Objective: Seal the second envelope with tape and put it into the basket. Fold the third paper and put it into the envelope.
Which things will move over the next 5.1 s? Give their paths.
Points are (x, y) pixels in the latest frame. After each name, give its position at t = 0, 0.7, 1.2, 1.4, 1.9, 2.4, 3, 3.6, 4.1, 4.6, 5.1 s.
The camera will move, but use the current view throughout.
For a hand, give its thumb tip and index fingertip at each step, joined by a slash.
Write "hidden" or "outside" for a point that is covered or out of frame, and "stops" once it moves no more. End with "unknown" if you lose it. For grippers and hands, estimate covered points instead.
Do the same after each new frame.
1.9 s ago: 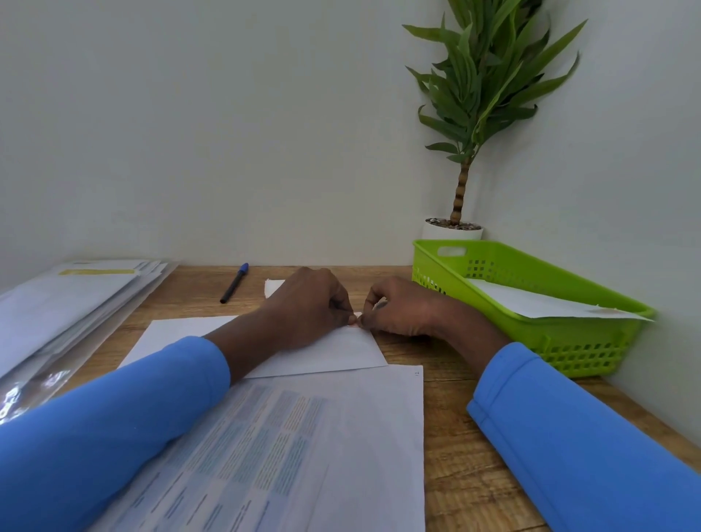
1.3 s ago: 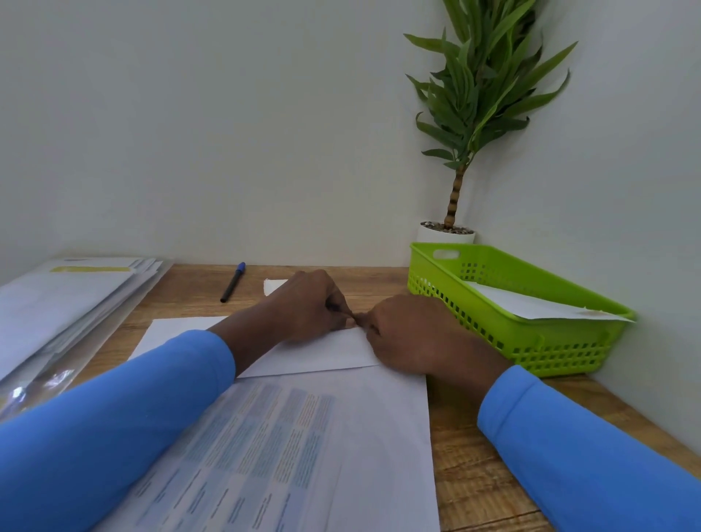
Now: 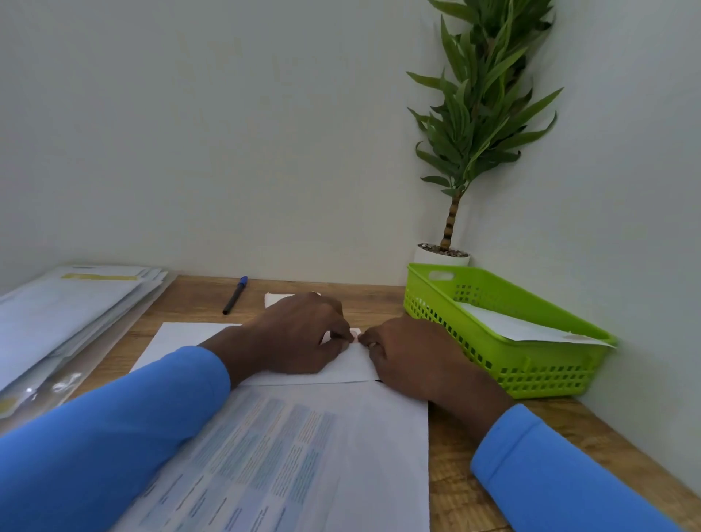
white envelope: (323, 371) (323, 371) (323, 371) (323, 371) (239, 359) (295, 336) (477, 276) (508, 319) stops
small roll of patterned tape: hidden (323, 305) (205, 275) (204, 283) (200, 295) stops
printed sheet of paper: (285, 450) (285, 450) (285, 450) (285, 450) (285, 450) (285, 450) (285, 450) (285, 450) (285, 450) (282, 452) (288, 426)
piece of patterned tape: hidden hidden hidden hidden hidden (388, 316) (563, 293) hidden hidden hidden hidden
left hand: (344, 338)/(352, 341) (221, 325)/(214, 324) (209, 332)/(204, 324) (208, 331)/(207, 322) (195, 324)/(197, 328) (241, 296)/(249, 272) (307, 410)/(311, 374) (305, 409)/(313, 377) (303, 409)/(318, 370) (240, 331)/(228, 299) (239, 342)/(189, 336)
right hand: (370, 339)/(353, 334) (301, 317)/(307, 302) (198, 280)/(195, 266) (191, 298)/(186, 277) (237, 377)/(256, 317) (281, 281)/(292, 290) (479, 226)/(496, 231) (518, 315)/(532, 297) (457, 242)/(470, 247) (220, 432)/(207, 378) (254, 369)/(270, 342)

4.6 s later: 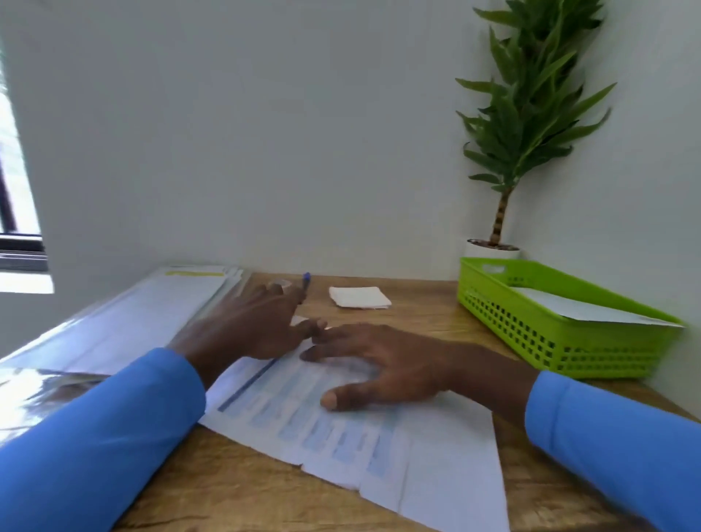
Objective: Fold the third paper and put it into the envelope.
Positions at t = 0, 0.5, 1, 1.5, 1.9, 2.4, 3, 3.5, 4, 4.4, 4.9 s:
printed sheet of paper: (361, 422) (362, 400) (347, 382) (355, 386) (349, 398) (349, 390) (348, 351) (356, 362) (347, 367) (353, 351) (355, 337)
left hand: (324, 316)/(306, 290) (322, 325)/(277, 322) (305, 290)/(303, 268) (327, 322)/(331, 316) (359, 336)/(357, 308) (342, 332)/(316, 308) (322, 304)/(323, 292) (349, 339)/(334, 326) (345, 352)/(323, 332) (345, 346)/(335, 296) (341, 324)/(350, 317)
right hand: (326, 392)/(305, 352) (343, 345)/(346, 326) (367, 345)/(355, 316) (400, 320)/(390, 302) (354, 344)/(345, 314) (359, 341)/(373, 309) (413, 264)/(396, 284) (374, 331)/(367, 319) (376, 319)/(371, 310) (381, 314)/(377, 302) (402, 284)/(397, 290)

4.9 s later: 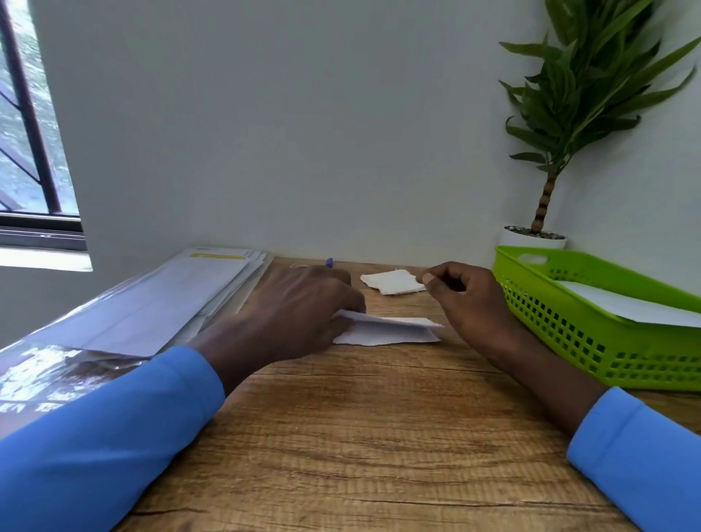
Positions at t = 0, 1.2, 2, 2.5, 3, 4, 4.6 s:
printed sheet of paper: (372, 327) (381, 323) (361, 322) (352, 320) (340, 316) stops
white envelope with yellow strip: (153, 303) (153, 303) (153, 303) (143, 297) (381, 227) (369, 293) (465, 247)
left hand: (357, 312)/(368, 305) (368, 335)/(341, 296) (333, 302)/(310, 266) (223, 283)/(220, 278) (356, 251)/(365, 230) (287, 242)/(286, 243) (389, 295)/(396, 305)
right hand: (426, 272)/(420, 278) (428, 316)/(424, 310) (388, 306)/(379, 302) (381, 313)/(373, 299) (390, 274)/(394, 230) (447, 235)/(404, 264) (479, 211)/(434, 221)

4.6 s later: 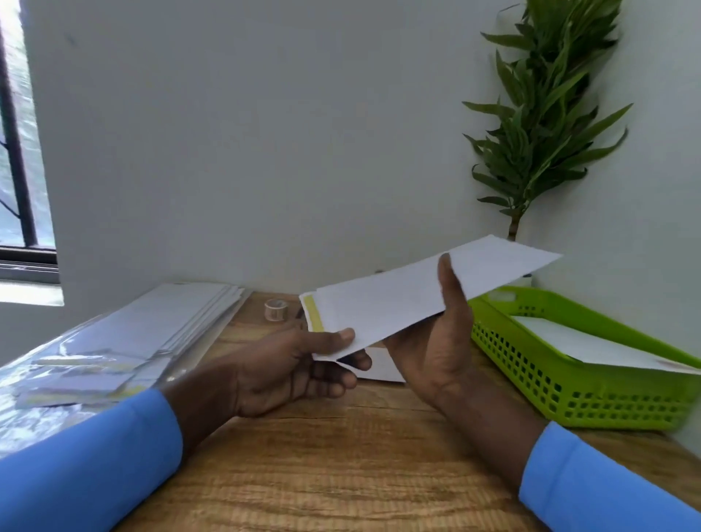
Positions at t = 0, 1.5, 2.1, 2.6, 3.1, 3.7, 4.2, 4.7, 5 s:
printed sheet of paper: (378, 366) (378, 366) (378, 366) (378, 366) (378, 366) (338, 359) (298, 303) (324, 359) (319, 348)
white envelope with yellow strip: (422, 291) (436, 306) (422, 312) (407, 319) (390, 326) (450, 297) (459, 300) (455, 305) (445, 304)
left hand: (353, 335)/(362, 344) (383, 361)/(381, 322) (402, 408)/(405, 361) unknown
right hand: (434, 257)/(397, 264) (458, 265)/(410, 278) (443, 259)/(406, 275) unknown

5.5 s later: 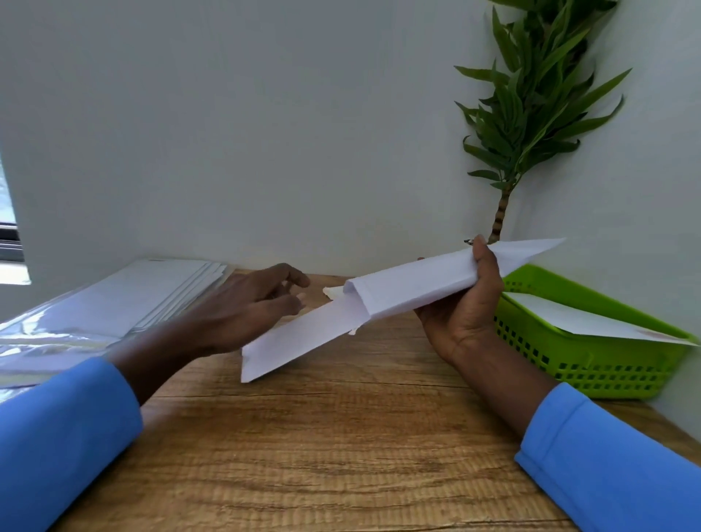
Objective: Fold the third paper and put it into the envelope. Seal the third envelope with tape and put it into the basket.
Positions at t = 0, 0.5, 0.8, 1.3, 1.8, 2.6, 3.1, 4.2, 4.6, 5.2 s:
printed sheet of paper: (305, 335) (316, 321) (310, 328) (336, 308) hidden hidden hidden hidden hidden hidden
white envelope with yellow strip: (438, 276) (451, 274) (438, 277) (424, 281) (394, 300) (395, 301) (407, 288) (375, 250) (313, 314) (307, 338)
left hand: (304, 297)/(312, 287) (288, 335)/(308, 298) (286, 322)/(301, 297) (321, 325)/(318, 290) (339, 330)/(339, 283) (320, 329)/(343, 299) (326, 337)/(350, 298) (284, 247)/(293, 245) (244, 284)/(248, 305) (257, 320)/(254, 303)
right hand: (470, 240)/(447, 250) (486, 239)/(457, 248) (473, 239)/(443, 249) (457, 241)/(424, 253) (424, 248)/(388, 270) (410, 268)/(401, 272) (439, 268)/(423, 273) (449, 237)/(424, 251) (364, 292)/(366, 275) (319, 344)/(320, 337)

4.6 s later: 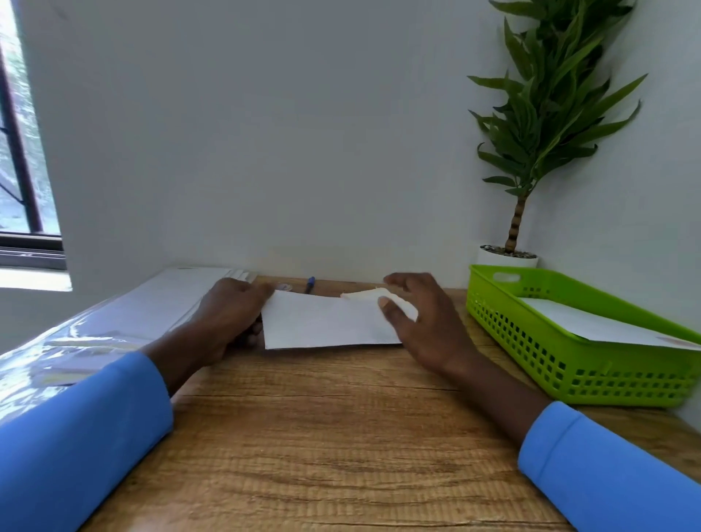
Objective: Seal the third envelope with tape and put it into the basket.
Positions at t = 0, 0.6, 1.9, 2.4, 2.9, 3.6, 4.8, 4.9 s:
small roll of patterned tape: hidden (280, 294) (328, 279) (394, 303) (390, 304) (414, 311) (422, 332) (426, 324)
white envelope with yellow strip: (334, 320) (329, 343) (365, 331) stops
piece of patterned tape: hidden hidden hidden hidden hidden (393, 299) (380, 310) (386, 317)
left hand: (267, 291)/(270, 311) (279, 325)/(276, 309) (337, 287)/(324, 285) (388, 306)/(391, 285) (376, 295)/(384, 283) (385, 300)/(390, 283) (380, 303)/(377, 308) (384, 307)/(382, 316)
right hand: (381, 299)/(383, 282) (338, 348)/(339, 342) (363, 308)/(365, 279) (395, 289)/(386, 280) (396, 285)/(381, 287) (397, 284)/(392, 299) (389, 339)/(399, 338) (395, 328)/(397, 329)

